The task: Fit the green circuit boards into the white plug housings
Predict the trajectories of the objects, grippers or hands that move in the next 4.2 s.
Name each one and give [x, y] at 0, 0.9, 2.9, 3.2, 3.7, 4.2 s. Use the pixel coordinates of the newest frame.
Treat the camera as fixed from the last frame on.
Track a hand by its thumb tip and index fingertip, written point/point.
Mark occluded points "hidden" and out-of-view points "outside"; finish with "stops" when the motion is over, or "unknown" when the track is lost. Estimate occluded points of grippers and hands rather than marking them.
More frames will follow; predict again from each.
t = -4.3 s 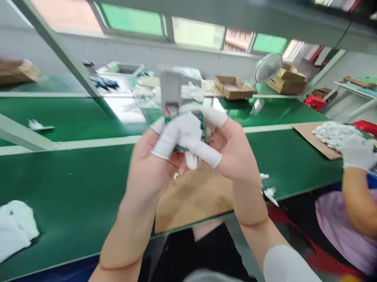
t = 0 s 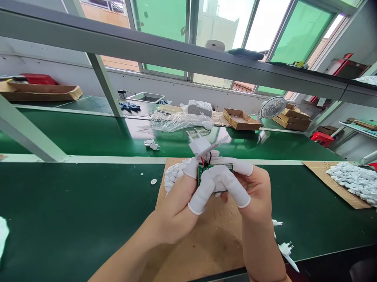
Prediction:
white putty lump: [216, 175] [212, 176] [215, 177] [211, 174] [213, 178] [210, 170]
right hand: [216, 170]/[205, 169] [206, 170]/[202, 164] [206, 188]/[202, 171] [213, 165]/[201, 175] [219, 195]/[211, 172] [210, 175]/[201, 159]

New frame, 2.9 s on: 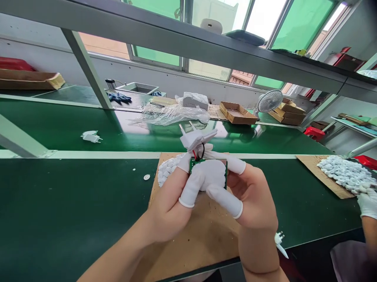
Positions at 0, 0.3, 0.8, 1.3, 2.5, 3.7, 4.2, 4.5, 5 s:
green circuit board with white plug: [209, 174] [206, 172] [208, 175] [205, 168] [131, 127] [150, 144] [151, 143] [169, 150] [186, 159]
white putty lump: [210, 174] [206, 172] [208, 175] [205, 167] hidden hidden hidden hidden hidden
white putty lump: hidden hidden hidden hidden hidden hidden [218, 164] [214, 166] [194, 177]
left hand: [209, 172]/[214, 162] [207, 174]/[222, 170] [197, 186]/[210, 149] [193, 156]/[204, 146] [109, 117]/[131, 111] [125, 126]/[163, 128] [128, 131]/[162, 129] [157, 151]/[171, 131] [177, 170]/[172, 145]
right hand: [200, 187]/[196, 168] [208, 162]/[194, 173] [214, 196]/[206, 170] [204, 172]/[194, 155] [219, 188]/[220, 175] [215, 160]/[214, 154] [216, 163]/[213, 160] [210, 168]/[217, 158] [196, 178]/[196, 183]

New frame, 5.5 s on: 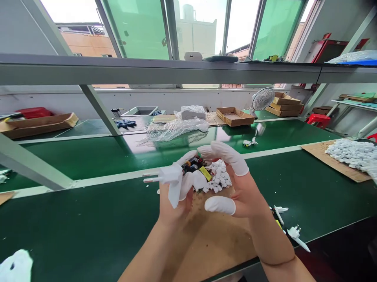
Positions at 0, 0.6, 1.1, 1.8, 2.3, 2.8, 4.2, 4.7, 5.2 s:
green circuit board with white plug: [197, 170] [203, 183] [203, 187] [205, 186] [206, 188] [208, 184] [227, 151] [222, 153] [222, 153]
green circuit board with white plug: [262, 210] [262, 210] [262, 210] [262, 210] [262, 210] [262, 210] [262, 210] [261, 209] [207, 208]
white putty lump: [199, 180] [199, 187] [195, 193] [197, 189] [199, 194] [204, 192] hidden hidden hidden
left hand: [186, 167]/[187, 164] [191, 184]/[192, 173] [189, 174]/[189, 179] [193, 180]/[198, 177] [197, 180]/[190, 198] [197, 176]/[196, 171] [135, 154]/[135, 132] unknown
right hand: [198, 198]/[199, 156] [203, 200]/[189, 177] [200, 205]/[189, 180] [198, 203]/[188, 176] [198, 207]/[189, 174] [203, 216]/[193, 181] [220, 144]/[223, 144] [258, 211]/[259, 198] [215, 187]/[217, 159]

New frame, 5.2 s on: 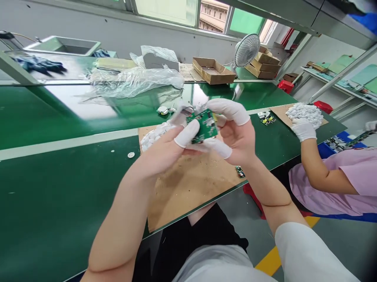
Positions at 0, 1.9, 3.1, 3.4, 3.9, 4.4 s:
green circuit board with white plug: [202, 126] [178, 125] [182, 127] [180, 126] [182, 124] [183, 127]
left hand: [209, 120]/[200, 128] [179, 114]/[164, 94] [165, 100]/[172, 97] [160, 100]/[172, 105] [193, 119]/[188, 101] [188, 115]/[179, 103]
right hand: [199, 137]/[200, 106] [175, 123]/[175, 107] [169, 126]/[166, 114] [168, 128]/[159, 106] [179, 107]/[162, 106] [172, 128]/[165, 114]

